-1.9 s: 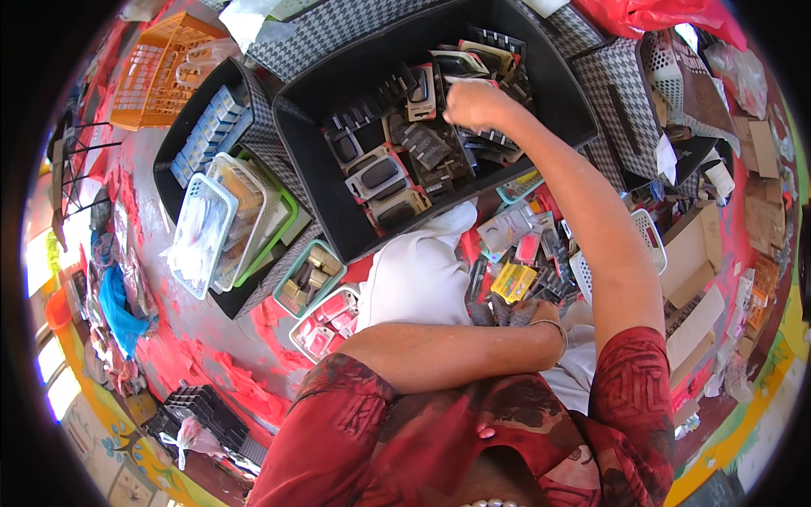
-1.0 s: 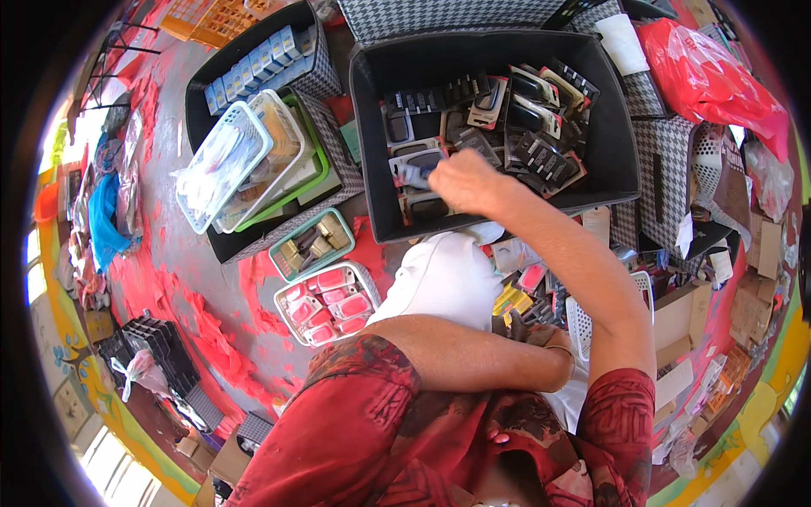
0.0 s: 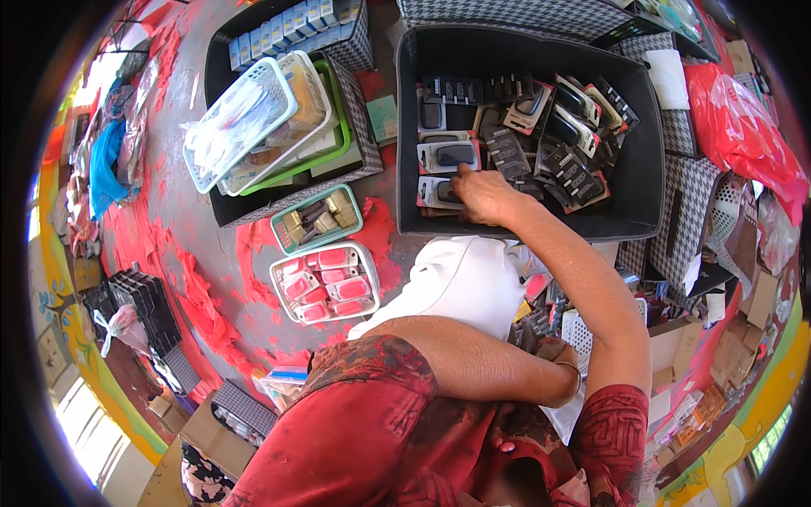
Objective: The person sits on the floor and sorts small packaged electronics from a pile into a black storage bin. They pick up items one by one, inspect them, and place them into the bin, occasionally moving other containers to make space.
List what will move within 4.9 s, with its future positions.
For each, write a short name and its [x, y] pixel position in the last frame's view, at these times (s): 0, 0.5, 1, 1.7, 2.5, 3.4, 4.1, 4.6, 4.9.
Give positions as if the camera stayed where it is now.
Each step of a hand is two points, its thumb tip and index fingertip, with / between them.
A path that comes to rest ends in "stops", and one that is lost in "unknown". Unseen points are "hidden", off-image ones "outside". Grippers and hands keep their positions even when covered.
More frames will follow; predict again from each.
grey cloth rag: [530, 337] [523, 338] [519, 337] [489, 336] [582, 331] [588, 319] [572, 322] [577, 373] [539, 332]
white blister pack with dark oval item: [442, 193] [445, 185] [452, 175] stops
left hand: [541, 381]/[541, 372] [539, 387]/[541, 377] [534, 387]/[538, 377] [502, 382]/[509, 372] [595, 327]/[599, 318] [601, 322]/[605, 307] [595, 321]/[600, 307] [592, 358]/[598, 345] [544, 310]/[545, 303]
right hand: [469, 208]/[465, 188] [465, 197]/[466, 167] [475, 187]/[466, 156] [671, 264]/[659, 263] [555, 449]/[549, 446] [544, 445]/[540, 444] [551, 415]/[550, 412] [651, 318]/[646, 310] [614, 259]/[623, 245]

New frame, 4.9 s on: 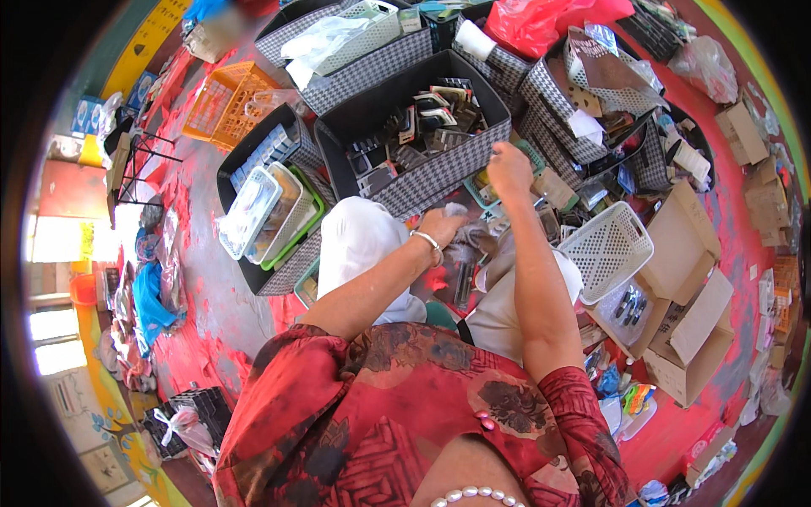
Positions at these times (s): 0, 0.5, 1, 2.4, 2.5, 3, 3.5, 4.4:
large black storage bin with houndstooth sides: [413, 133] [413, 133] [413, 142] [416, 146] stops
grey cloth rag: [471, 237] [449, 279] [428, 294] [409, 209] stops
red-edged blister pack with dark oval item: [409, 157] [409, 157] [409, 157] [409, 157] [409, 157] [413, 151] [399, 189] [391, 208]
left hand: [466, 221]/[468, 219] [446, 265]/[444, 264] [429, 278]/[433, 279] [425, 209]/[438, 225] [428, 211]/[442, 229] [432, 211]/[445, 233] [433, 216]/[445, 240] [437, 217]/[448, 241]
right hand: [494, 159]/[495, 148] [432, 174]/[424, 164] [429, 169]/[429, 172] [437, 149]/[438, 151] [426, 147]/[426, 145] [433, 149]/[432, 148] [422, 175]/[421, 180] [389, 152]/[383, 144]

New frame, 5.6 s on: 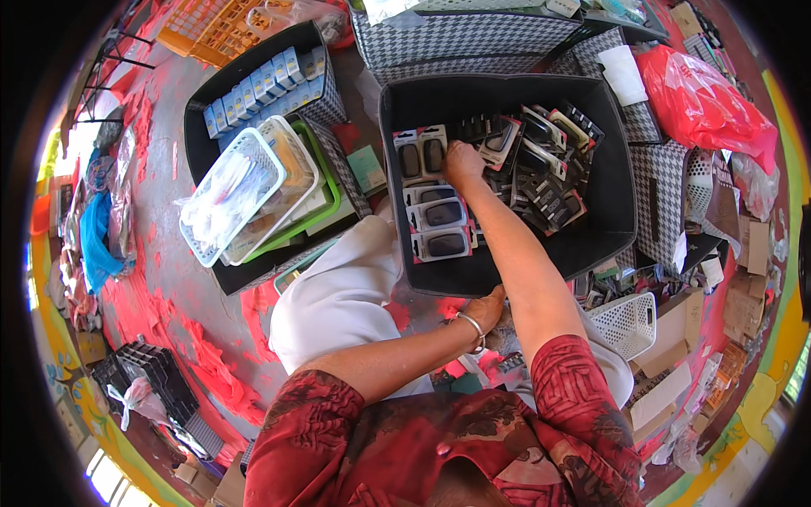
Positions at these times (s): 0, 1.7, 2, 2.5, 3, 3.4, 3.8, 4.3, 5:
blister pack with dark blue oval item: hidden [458, 188] [450, 138] [414, 178] stops
tan and red blister pack: [499, 139] [499, 139] [499, 139] [499, 139] [519, 152] [515, 125] [455, 150] [441, 141] [444, 144]
right hand: [449, 156]/[453, 152] [491, 206]/[484, 197] [467, 166]/[469, 162] [456, 167]/[460, 162] [528, 180]/[511, 136] [507, 154]/[518, 96] [464, 175]/[443, 124] [429, 161]/[407, 126] [439, 155]/[465, 142]

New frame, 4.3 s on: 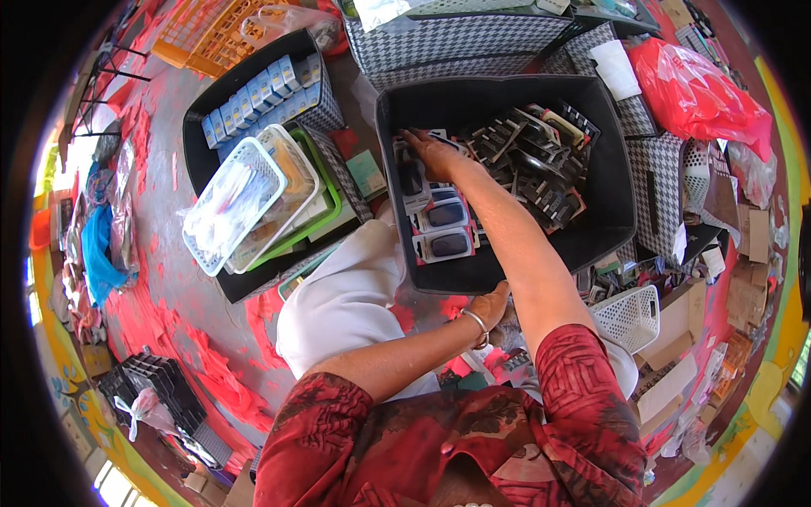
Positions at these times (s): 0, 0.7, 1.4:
right hand: [427, 163]/[404, 129] [437, 157]/[462, 143] [426, 157]/[455, 141]

